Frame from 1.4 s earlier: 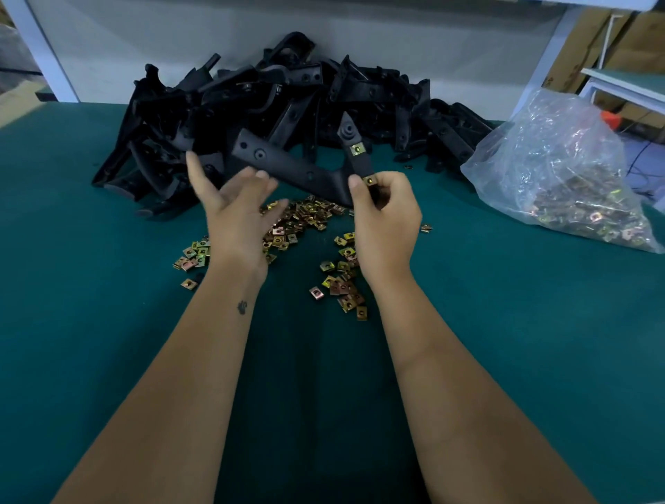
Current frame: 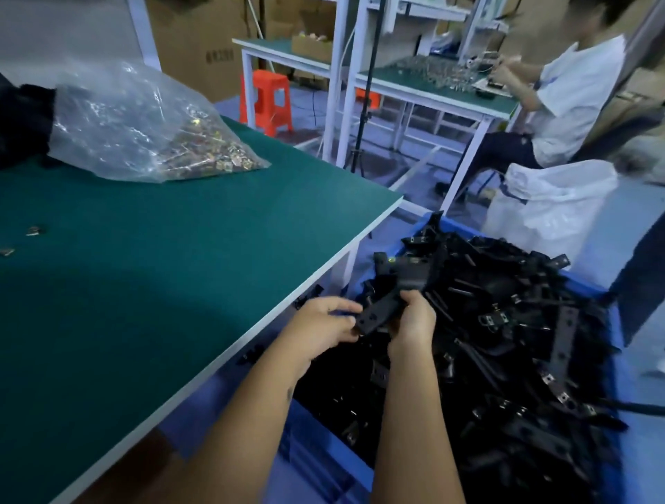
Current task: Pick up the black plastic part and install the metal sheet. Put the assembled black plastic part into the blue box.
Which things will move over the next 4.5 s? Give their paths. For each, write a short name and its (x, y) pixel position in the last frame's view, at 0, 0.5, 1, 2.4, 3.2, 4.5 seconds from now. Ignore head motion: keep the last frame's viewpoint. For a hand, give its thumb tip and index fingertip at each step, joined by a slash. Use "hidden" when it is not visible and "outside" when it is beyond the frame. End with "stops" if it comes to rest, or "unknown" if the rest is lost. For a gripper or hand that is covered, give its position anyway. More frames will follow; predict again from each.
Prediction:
left hand: (351, 322)/(366, 311) (383, 302)/(397, 300) (8, 153)/(36, 143) outside outside outside
right hand: (397, 296)/(392, 294) (415, 303)/(434, 302) (111, 146)/(98, 127) outside outside outside

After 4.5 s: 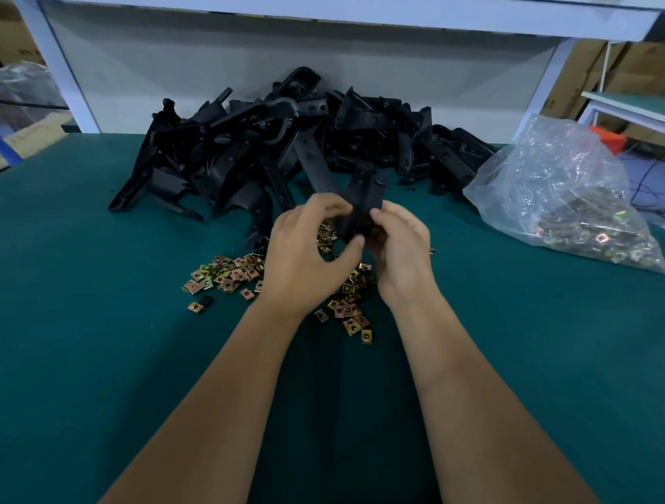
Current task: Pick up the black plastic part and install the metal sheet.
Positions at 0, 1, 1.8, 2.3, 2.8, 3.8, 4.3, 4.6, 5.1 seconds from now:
black plastic bracket: (348, 200) (258, 201) (302, 207) (303, 207) (296, 207) (249, 208) (268, 205) (274, 207) (277, 207)
brass metal clip: hidden (338, 243) (354, 206) (350, 207) (333, 208) (262, 186) (301, 185) (304, 184) (308, 184)
left hand: (357, 235)/(347, 203) (277, 216)/(271, 203) (336, 217)/(318, 209) (338, 223)/(316, 212) (328, 207)/(315, 208) (260, 191)/(286, 199) (302, 209)/(300, 209) (304, 209)/(305, 209) (310, 211)/(307, 212)
right hand: (370, 216)/(361, 207) (339, 238)/(335, 240) (355, 211)/(347, 206) (350, 212)/(346, 209) (331, 213)/(327, 209) (322, 255)/(325, 248) (341, 224)/(338, 202) (344, 216)/(342, 206) (351, 214)/(346, 205)

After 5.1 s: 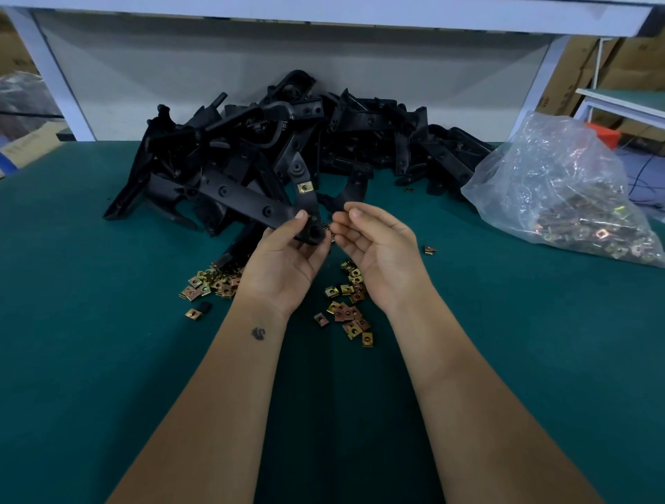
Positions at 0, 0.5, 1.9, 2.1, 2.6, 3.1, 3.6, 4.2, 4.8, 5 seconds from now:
black plastic bracket: (274, 211) (244, 210) (284, 207) (281, 210) (291, 209) (292, 213) (293, 214) (295, 212) (286, 221) (287, 224)
brass metal clip: (304, 187) (263, 178) (314, 187) (312, 188) (324, 189) (325, 191) (326, 194) (331, 186) (321, 186) (320, 188)
left hand: (307, 214)/(305, 215) (275, 203)/(279, 210) (312, 221)/(312, 203) (310, 222)/(305, 213) (321, 227)/(315, 210) (324, 231)/(320, 212) (326, 232)/(319, 213) (322, 218)/(322, 209) (318, 228)/(322, 221) (318, 229)/(322, 219)
right hand: (349, 216)/(344, 206) (332, 246)/(323, 223) (335, 223)/(329, 210) (333, 226)/(327, 216) (333, 224)/(333, 213) (333, 226)/(345, 212) (333, 229)/(348, 218) (338, 219)/(344, 204) (320, 218)/(333, 215) (322, 217)/(336, 229)

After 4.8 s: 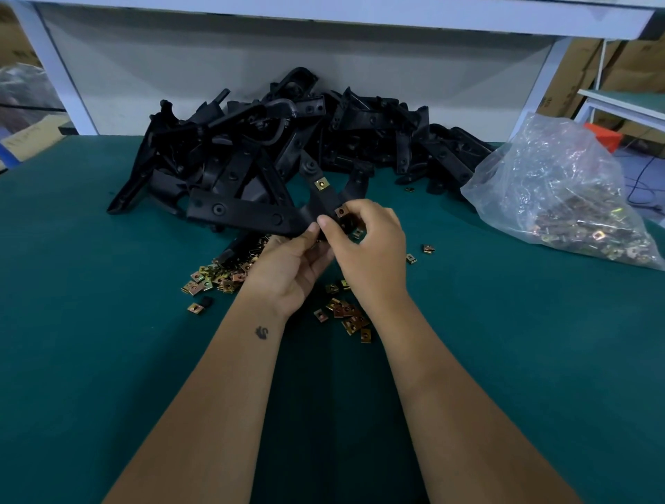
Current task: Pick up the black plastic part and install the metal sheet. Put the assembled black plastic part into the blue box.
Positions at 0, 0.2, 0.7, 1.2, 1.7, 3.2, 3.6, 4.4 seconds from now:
black plastic bracket: (288, 218) (288, 221) (297, 219) (303, 222) (307, 218) outside outside hidden
brass metal clip: (322, 184) (322, 186) (338, 193) (347, 200) (326, 172) outside hidden hidden
brass metal clip: (341, 212) (339, 214) (353, 223) (350, 209) (347, 195) outside hidden hidden
left hand: (319, 225)/(323, 219) (319, 227)/(323, 217) (324, 231)/(324, 219) (333, 236)/(334, 221) (301, 209)/(318, 209) outside outside (367, 267)/(397, 268)
right hand: (321, 216)/(334, 213) (323, 215)/(336, 227) (325, 209)/(338, 196) (335, 205)/(340, 203) (331, 213)/(333, 206) outside outside (379, 212)/(368, 216)

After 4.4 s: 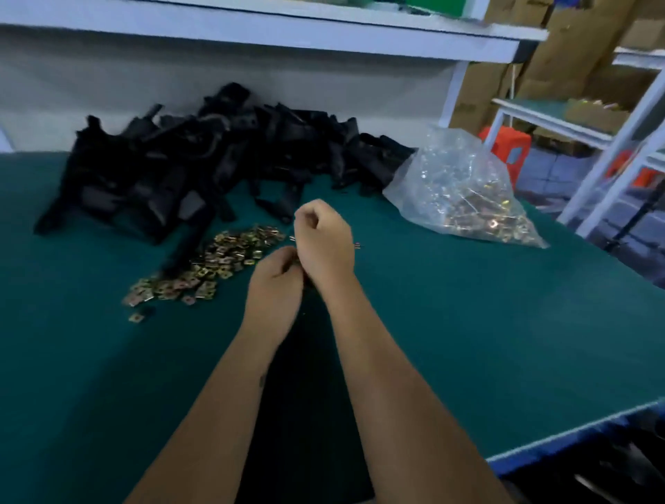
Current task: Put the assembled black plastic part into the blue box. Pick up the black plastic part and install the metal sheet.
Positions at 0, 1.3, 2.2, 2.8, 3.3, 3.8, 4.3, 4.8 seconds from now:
black plastic bracket: (287, 203) (229, 207) (200, 221) (190, 221) (211, 224) (223, 227) (224, 228) (228, 231)
brass metal clip: hidden hidden hidden (266, 248) (271, 229) (279, 219) stops
left hand: (294, 264)/(319, 263) (247, 212)/(253, 211) (222, 222)/(218, 200) (214, 219)/(212, 220) (230, 225)/(219, 220) (243, 228)/(231, 216) stops
right hand: (301, 215)/(291, 220) (298, 226)/(280, 208) (290, 241)/(285, 228) (264, 249)/(266, 243) (273, 232)/(265, 221) (280, 226)/(278, 218) stops

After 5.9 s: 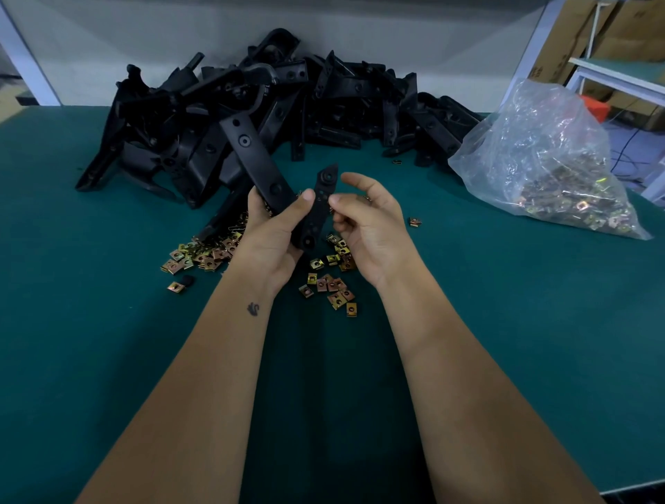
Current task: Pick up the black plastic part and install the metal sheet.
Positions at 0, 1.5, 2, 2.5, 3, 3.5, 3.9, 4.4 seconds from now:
black plastic bracket: (284, 197) (236, 190) (238, 191) (244, 194) (246, 196) (247, 193) (251, 193) (252, 194)
brass metal clip: (331, 202) (272, 173) (274, 173) (280, 178) (283, 180) (285, 177) (292, 176) (288, 172)
brass metal clip: hidden hidden hidden hidden hidden (322, 202) (323, 190) (308, 200)
left hand: (313, 193)/(292, 176) (261, 178)/(245, 178) (260, 179)/(248, 179) (266, 184)/(256, 183) (270, 185)/(261, 182) (273, 184)/(265, 183) (289, 189)/(270, 182) (303, 193)/(266, 176)
right hand: (328, 200)/(337, 178) (354, 214)/(339, 218) (296, 236)/(299, 226) (320, 231)/(311, 219) (314, 239)/(306, 230) (321, 203)/(313, 187) (326, 195)/(327, 188) (312, 202)/(309, 195)

